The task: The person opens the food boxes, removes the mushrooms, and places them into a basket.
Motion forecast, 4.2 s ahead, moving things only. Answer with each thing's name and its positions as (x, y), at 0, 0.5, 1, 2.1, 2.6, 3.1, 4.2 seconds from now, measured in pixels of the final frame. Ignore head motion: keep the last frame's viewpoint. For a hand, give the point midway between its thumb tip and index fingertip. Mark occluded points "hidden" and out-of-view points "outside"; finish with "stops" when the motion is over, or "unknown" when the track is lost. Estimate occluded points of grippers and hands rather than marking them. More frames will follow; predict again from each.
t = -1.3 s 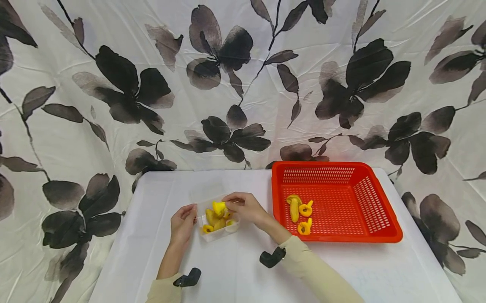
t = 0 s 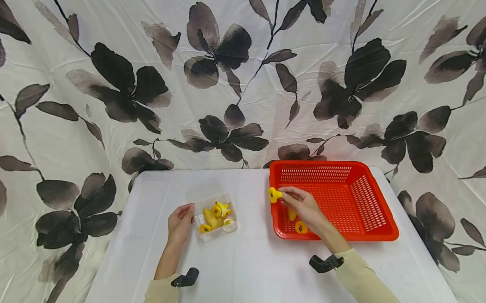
small yellow chanterelle mushroom: (275, 194) (289, 205) (287, 217) (288, 221) stops
right hand: (272, 191) (286, 201) (283, 211) (269, 196) (252, 191) (230, 195) (201, 212)

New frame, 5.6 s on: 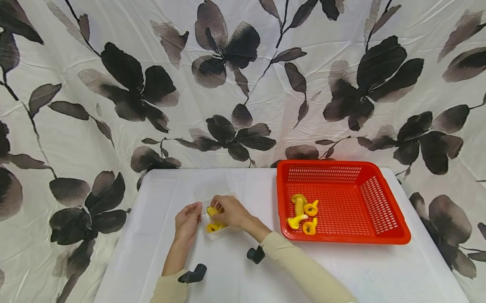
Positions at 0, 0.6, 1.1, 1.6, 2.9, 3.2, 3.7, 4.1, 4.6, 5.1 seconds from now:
large tan mushroom: (213, 213) (227, 209) (241, 202) (260, 196) (316, 204) (324, 208) (328, 216) stops
right hand: (205, 212) (220, 201) (236, 192) (255, 185) (314, 193) (317, 197) (319, 205) (319, 206) (311, 196) (294, 187)

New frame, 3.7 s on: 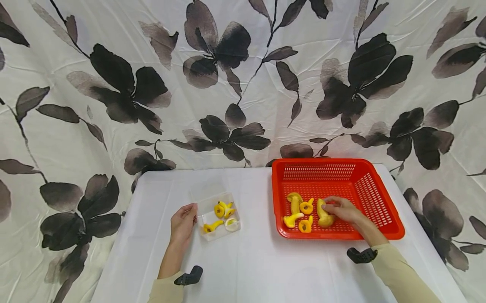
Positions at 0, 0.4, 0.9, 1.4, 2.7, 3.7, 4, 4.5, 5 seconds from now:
right hand: (315, 203) (315, 204) (306, 194) (289, 186) (233, 190) (202, 218) (201, 223) (202, 219) (208, 211)

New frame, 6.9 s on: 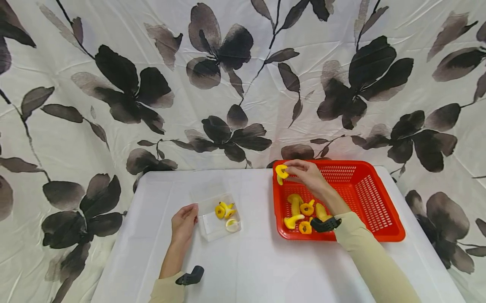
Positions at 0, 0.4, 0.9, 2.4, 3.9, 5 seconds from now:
small yellow chanterelle mushroom: (282, 173) (289, 173) (292, 179) (287, 188) stops
right hand: (278, 167) (285, 167) (288, 175) (266, 175) (211, 200) (213, 212)

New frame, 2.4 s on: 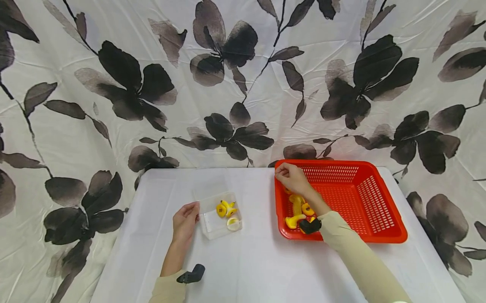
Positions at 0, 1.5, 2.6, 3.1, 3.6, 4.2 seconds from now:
small yellow chanterelle mushroom: (222, 209) (222, 209) (219, 210) (217, 211) (222, 208) (234, 203)
right hand: (268, 174) (213, 198) (214, 210) (213, 209) (214, 205) (228, 194)

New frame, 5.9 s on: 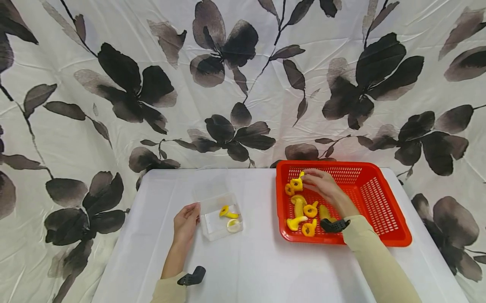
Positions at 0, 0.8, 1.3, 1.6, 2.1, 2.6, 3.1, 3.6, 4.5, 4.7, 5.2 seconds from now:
small yellow chanterelle mushroom: (297, 183) (305, 190) (309, 192) stops
right hand: (294, 174) (302, 185) (301, 182) (294, 179) (277, 175) (253, 178) (231, 188) (217, 197) (214, 212) stops

